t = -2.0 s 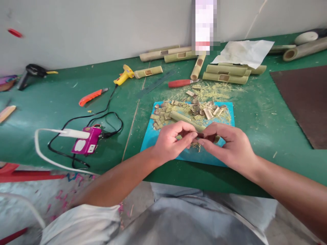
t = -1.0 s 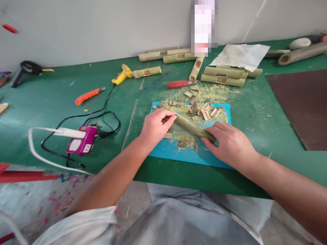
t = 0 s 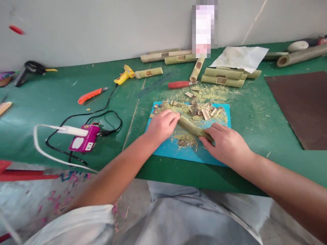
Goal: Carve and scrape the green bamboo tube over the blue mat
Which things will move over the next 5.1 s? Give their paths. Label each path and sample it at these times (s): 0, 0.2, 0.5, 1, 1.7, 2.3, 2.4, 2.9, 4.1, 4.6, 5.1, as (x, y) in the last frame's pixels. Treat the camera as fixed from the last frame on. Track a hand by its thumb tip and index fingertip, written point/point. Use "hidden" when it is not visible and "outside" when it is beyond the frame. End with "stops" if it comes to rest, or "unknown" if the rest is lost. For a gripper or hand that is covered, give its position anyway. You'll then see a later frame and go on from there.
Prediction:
small dark scraper piece: (178, 116) (197, 130) (196, 130) (186, 122) (174, 112) (177, 118) (177, 118) (176, 118) (196, 127) (198, 130) (198, 129)
left hand: (185, 122)/(186, 123) (190, 127)/(191, 127) (188, 127)/(189, 126) (182, 120)/(182, 122) (176, 116)/(176, 119) (181, 121)/(182, 121) (179, 118)/(179, 118) (178, 119)/(179, 118) (193, 126)/(192, 126) (199, 130)/(194, 130) (199, 132)/(197, 130)
right hand: (202, 137)/(207, 139) (203, 137)/(208, 140) (203, 137)/(209, 140) (202, 138)/(208, 140) (202, 138)/(209, 139) (203, 138)/(209, 139) (203, 138)/(209, 138) (203, 138)/(208, 137) (201, 132)/(201, 129) (201, 134)/(201, 136) (202, 132)/(201, 136)

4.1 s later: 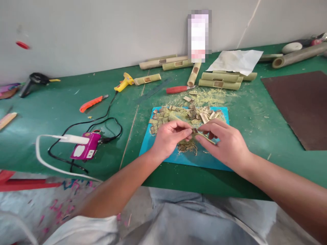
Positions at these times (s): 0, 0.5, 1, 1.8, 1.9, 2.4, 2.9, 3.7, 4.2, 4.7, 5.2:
small dark scraper piece: (194, 131) (196, 134) (197, 133) (196, 133) (196, 133) (196, 135) (196, 133) (196, 134) (197, 135) (197, 138) (168, 121)
left hand: (192, 130)/(190, 130) (197, 134)/(193, 134) (197, 136)/(195, 134) (197, 137)/(194, 139) (196, 137)/(193, 140) (197, 140)/(192, 142) (197, 137)/(191, 140) (197, 137)/(191, 143) (199, 139)/(200, 131) (197, 142)/(200, 138) (173, 119)/(176, 117)
right hand: (199, 136)/(199, 132) (199, 138)/(199, 140) (200, 136)/(199, 139) (200, 135)/(201, 140) (200, 135)/(201, 140) (199, 137)/(202, 144) (199, 138)/(202, 140) (199, 138)/(201, 139) (203, 136)/(205, 142) (200, 140)/(201, 145) (203, 142)/(206, 139)

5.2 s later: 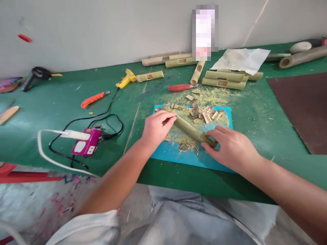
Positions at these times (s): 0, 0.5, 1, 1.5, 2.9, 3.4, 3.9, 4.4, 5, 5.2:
left hand: (175, 118)/(178, 116) (187, 128)/(189, 125) (186, 128)/(188, 127) (185, 129)/(187, 125) (182, 125)/(185, 122) (188, 132)/(193, 127) (189, 132)/(192, 128) (186, 130)/(189, 125) (187, 133)/(191, 127) (185, 129)/(188, 125)

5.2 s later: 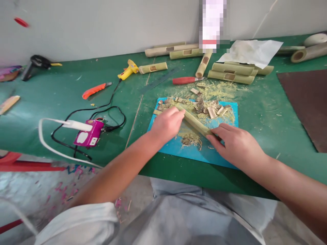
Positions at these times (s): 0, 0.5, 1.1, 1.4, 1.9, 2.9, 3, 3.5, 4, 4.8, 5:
left hand: (189, 124)/(192, 120) (190, 125)/(193, 121) (191, 128)/(194, 123) (193, 129)/(196, 124) (191, 126)/(193, 122) (187, 123)/(189, 121) (187, 124)/(190, 121) (184, 120)/(186, 119) (186, 120)/(189, 117) (187, 117)/(188, 116) (187, 117)/(188, 117)
right hand: (209, 137)/(213, 138) (209, 137)/(213, 140) (207, 139)/(214, 142) (207, 140)/(214, 142) (207, 141)/(214, 143) (206, 141)/(213, 144) (206, 141)/(212, 145) (205, 141)/(212, 145) (209, 138)/(214, 140) stops

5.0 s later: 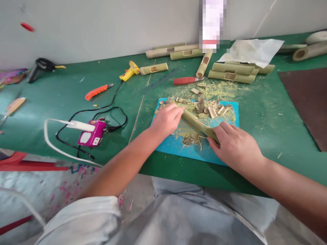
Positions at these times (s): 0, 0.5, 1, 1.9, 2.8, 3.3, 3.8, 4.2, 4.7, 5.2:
green bamboo tube: (198, 125) (197, 125) (198, 126) (197, 125) (206, 123) (204, 121) (200, 122) (197, 123) (195, 123) (193, 124)
small dark scraper piece: hidden hidden hidden hidden (174, 113) (175, 114) (176, 116) (185, 123) (189, 123) (188, 122)
left hand: (188, 117)/(189, 117) (187, 117)/(189, 117) (187, 118)/(189, 116) (188, 117)/(190, 116) (178, 111)/(182, 109) (180, 113)/(184, 111) (184, 117)/(186, 115) (183, 125)/(188, 122) (184, 125)/(190, 123) (185, 124)/(191, 124)
right hand: (211, 136)/(216, 138) (211, 136)/(216, 139) (212, 137)/(216, 139) (211, 137)/(217, 138) (223, 131)/(227, 130) (215, 130)/(216, 117) (213, 128)/(206, 117) (216, 128)/(207, 120) (206, 128)/(202, 123) (206, 128)/(201, 124)

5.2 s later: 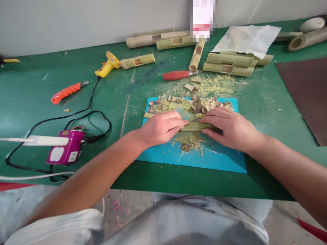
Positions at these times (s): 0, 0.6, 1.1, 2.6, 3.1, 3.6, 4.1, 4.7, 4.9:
green bamboo tube: (191, 126) (191, 127) (190, 129) (190, 128) (189, 128) (192, 127) (192, 128) (207, 123) (201, 123)
left hand: (182, 127)/(189, 126) (182, 129)/(188, 129) (182, 130)/(188, 129) (178, 134)/(183, 131) (180, 133)/(185, 130) (181, 133)/(186, 130) (183, 133)/(188, 130) (180, 127)/(185, 122) (175, 116)/(179, 111)
right hand: (206, 131)/(199, 125) (206, 132)/(200, 125) (206, 132)/(201, 126) (206, 131)/(200, 125) (205, 130)/(200, 125) (205, 130)/(200, 125) (206, 133)/(199, 123) (230, 130)/(230, 126) (218, 134)/(222, 133)

